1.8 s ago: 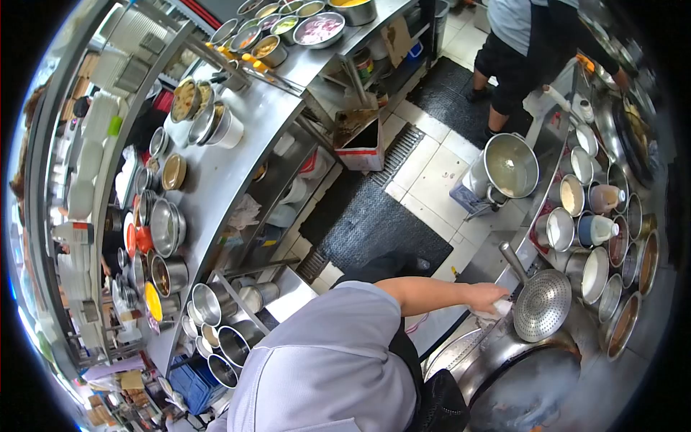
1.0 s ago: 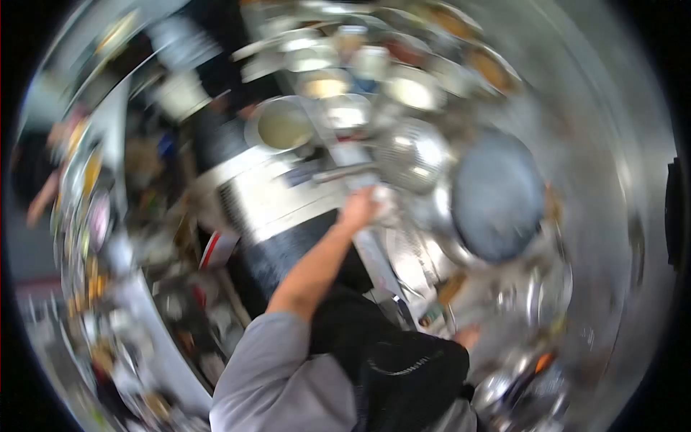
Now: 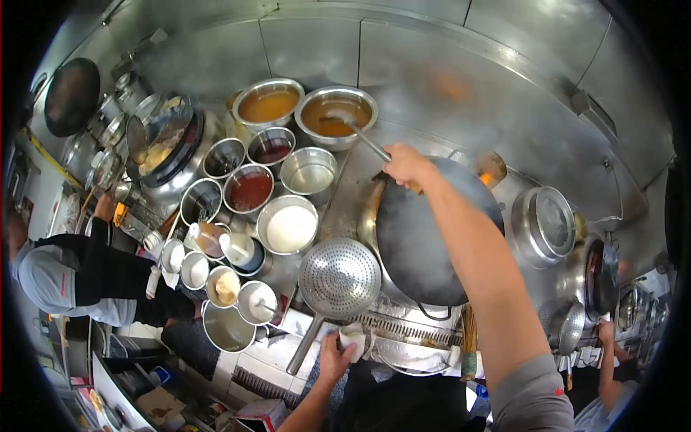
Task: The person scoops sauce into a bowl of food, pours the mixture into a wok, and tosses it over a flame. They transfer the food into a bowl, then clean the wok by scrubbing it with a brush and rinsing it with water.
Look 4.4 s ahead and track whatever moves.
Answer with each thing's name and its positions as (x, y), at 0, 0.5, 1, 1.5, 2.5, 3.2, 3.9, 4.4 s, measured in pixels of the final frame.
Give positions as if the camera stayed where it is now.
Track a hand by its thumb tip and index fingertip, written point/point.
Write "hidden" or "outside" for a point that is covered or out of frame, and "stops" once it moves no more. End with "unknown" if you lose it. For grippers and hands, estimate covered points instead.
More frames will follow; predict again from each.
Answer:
long steel ladle with wooden handle: (369, 143) (472, 241) (511, 383) outside hidden hidden hidden hidden
left hand: (354, 344)/(340, 331) (356, 344)/(335, 322) (445, 389)/(454, 376) outside unknown
right hand: (391, 168)/(386, 157) (489, 316)/(499, 291) (499, 416)/(500, 389) outside unknown

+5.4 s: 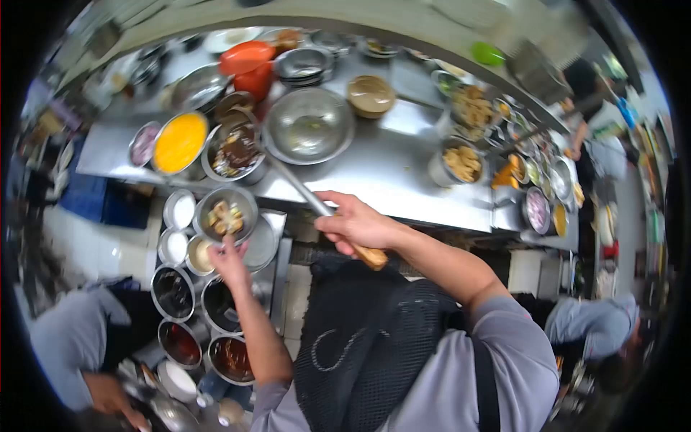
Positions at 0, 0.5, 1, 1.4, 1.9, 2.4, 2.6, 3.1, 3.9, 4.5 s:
long steel ladle with wooden handle: (303, 191) (287, 187) (288, 182) (295, 218) outside outside outside outside outside outside
small steel bowl: (226, 214) (221, 222) (223, 217) (233, 221) outside outside outside outside outside (469, 254)
left hand: (226, 232)/(223, 244) (224, 237)/(222, 250) (228, 232)/(225, 245) (240, 231)/(237, 234) outside outside outside outside outside (450, 249)/(450, 242)
right hand: (319, 225)/(310, 203) (324, 214)/(311, 202) (335, 209)/(317, 201) (387, 244)/(354, 227) outside outside outside outside outside outside

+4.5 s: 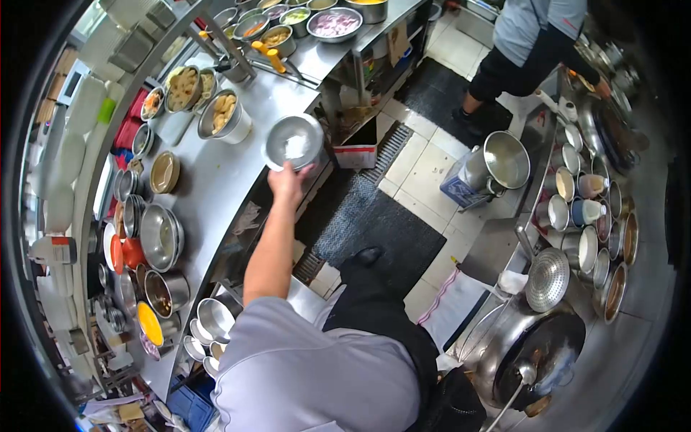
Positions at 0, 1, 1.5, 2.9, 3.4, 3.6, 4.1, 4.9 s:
long steel ladle with wooden handle: (507, 406) (517, 388) (506, 392) (513, 386) outside (498, 427) (523, 391) (504, 414)
white cloth: (512, 282) (512, 282) (512, 282) (512, 282) (512, 282) (512, 282) (512, 286) (516, 352)
small steel bowl: (294, 143) hidden hidden (190, 198) hidden hidden hidden hidden
medium steel bowl: (220, 114) (211, 107) (534, 246) (394, 173) (222, 181) (222, 181) hidden hidden
left hand: (290, 158)/(289, 152) (207, 130)/(210, 123) (505, 239)/(513, 225) (372, 186)/(370, 175) (254, 178)/(254, 183) (395, 209)/(394, 211) (512, 292)/(518, 276) (518, 357)/(517, 356)
right hand: (488, 409)/(499, 409) (501, 392)/(507, 389) (471, 407)/(484, 407) (484, 408)/(497, 402) outside outside (505, 399)/(508, 398) (469, 428)/(477, 430)

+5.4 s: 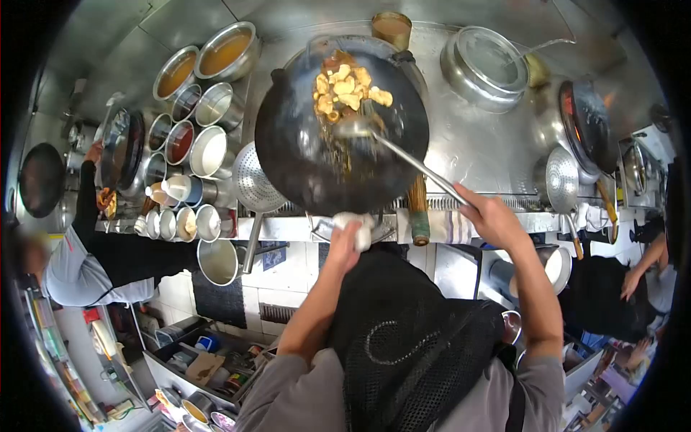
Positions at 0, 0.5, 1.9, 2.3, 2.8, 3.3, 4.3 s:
long steel ladle with wooden handle: (416, 164) (415, 160) (418, 171) (409, 141) (425, 142) (230, 50) (413, 207)
large black wok: (341, 132) (348, 136) (348, 149) (349, 126) (338, 105) (334, 103) (346, 138)
white cloth: (355, 229) (356, 237) (355, 248) (360, 221) (349, 179) (354, 177) (350, 215)
left hand: (358, 218)/(359, 213) (361, 222)/(362, 216) (360, 229)/(362, 224) (362, 208)/(362, 201) (353, 167)/(355, 165) (360, 168)/(358, 167) (351, 198)/(354, 199)
right hand: (469, 213)/(462, 189) (469, 201)/(459, 176) (484, 211)/(470, 183) (459, 182)/(451, 157) (461, 195)/(461, 171) (251, 56)/(248, 43) (482, 251)/(474, 223)

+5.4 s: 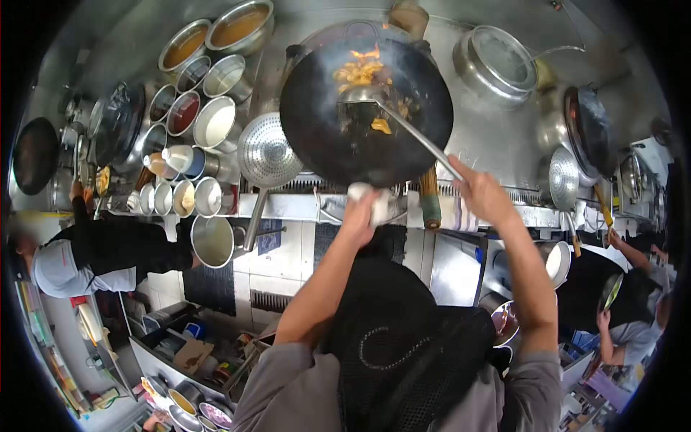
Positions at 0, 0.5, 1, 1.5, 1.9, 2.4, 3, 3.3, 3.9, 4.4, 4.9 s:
long steel ladle with wooden handle: (417, 135) (414, 134) (446, 82) (359, 165) (378, 159) (389, 139) (425, 167) (436, 186) (430, 102) (426, 116) (292, 309)
large black wok: (366, 113) (360, 109) (348, 95) (348, 126) (347, 117) (358, 104) (357, 115) (353, 102) (355, 92) (350, 82) (350, 82)
white cloth: (373, 202) (360, 214) (356, 200) (335, 211) (328, 190) (314, 196) (339, 200) (330, 201) (331, 182) (328, 183) (340, 338)
left hand: (376, 191)/(375, 187) (367, 200)/(368, 193) (359, 184)/(356, 177) (340, 191)/(342, 191) (332, 170)/(336, 173) (323, 195)/(306, 172) (343, 183)/(346, 182) (333, 191)/(322, 174) (335, 173)/(327, 159) (314, 163)/(326, 166) (324, 337)/(331, 337)
right hand: (465, 186)/(458, 162) (455, 187)/(454, 161) (448, 177)/(468, 142) (388, 175)/(372, 177) (408, 199)/(404, 193) (433, 187)/(418, 169) (456, 219)/(446, 191) (455, 219)/(449, 203) (470, 168)/(454, 137) (486, 171)/(463, 145) (350, 277)/(325, 274)

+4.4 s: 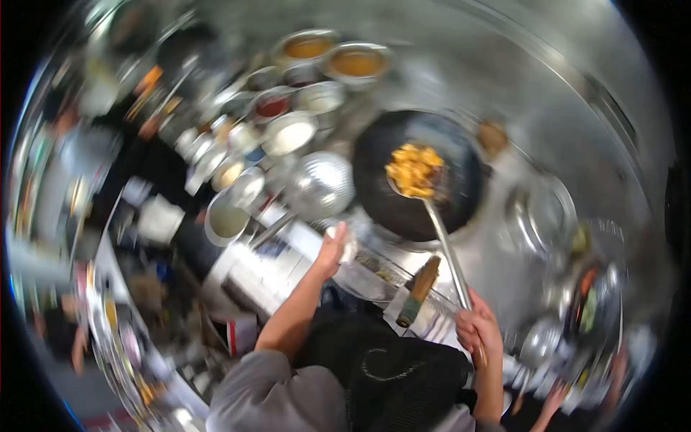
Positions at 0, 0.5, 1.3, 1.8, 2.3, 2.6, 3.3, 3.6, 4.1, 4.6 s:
long steel ladle with wooden handle: (445, 244) (257, 317) (193, 426) (188, 428) outside outside outside (172, 403) (473, 217) (499, 158)
white cloth: (344, 244) (275, 362) (254, 425) (208, 416) (209, 424) (203, 423) (212, 422) (228, 395) (284, 294) (314, 246)
left hand: (343, 222)/(351, 230) (264, 352)/(270, 354) (242, 420)/(252, 420) (201, 409)/(205, 406) (203, 426)/(208, 424) (196, 420)/(196, 417) (201, 423)/(201, 417) (221, 393)/(218, 387) (288, 293)/(275, 280) (314, 254)/(309, 237)
right hand: (462, 311)/(460, 280) (314, 326)/(298, 310) (204, 421)/(192, 417) (198, 424)/(188, 419) (200, 430)/(190, 428) (199, 427)/(187, 430) outside/(193, 427) (192, 405)/(189, 400) (453, 259)/(474, 235) (496, 171)/(495, 171)

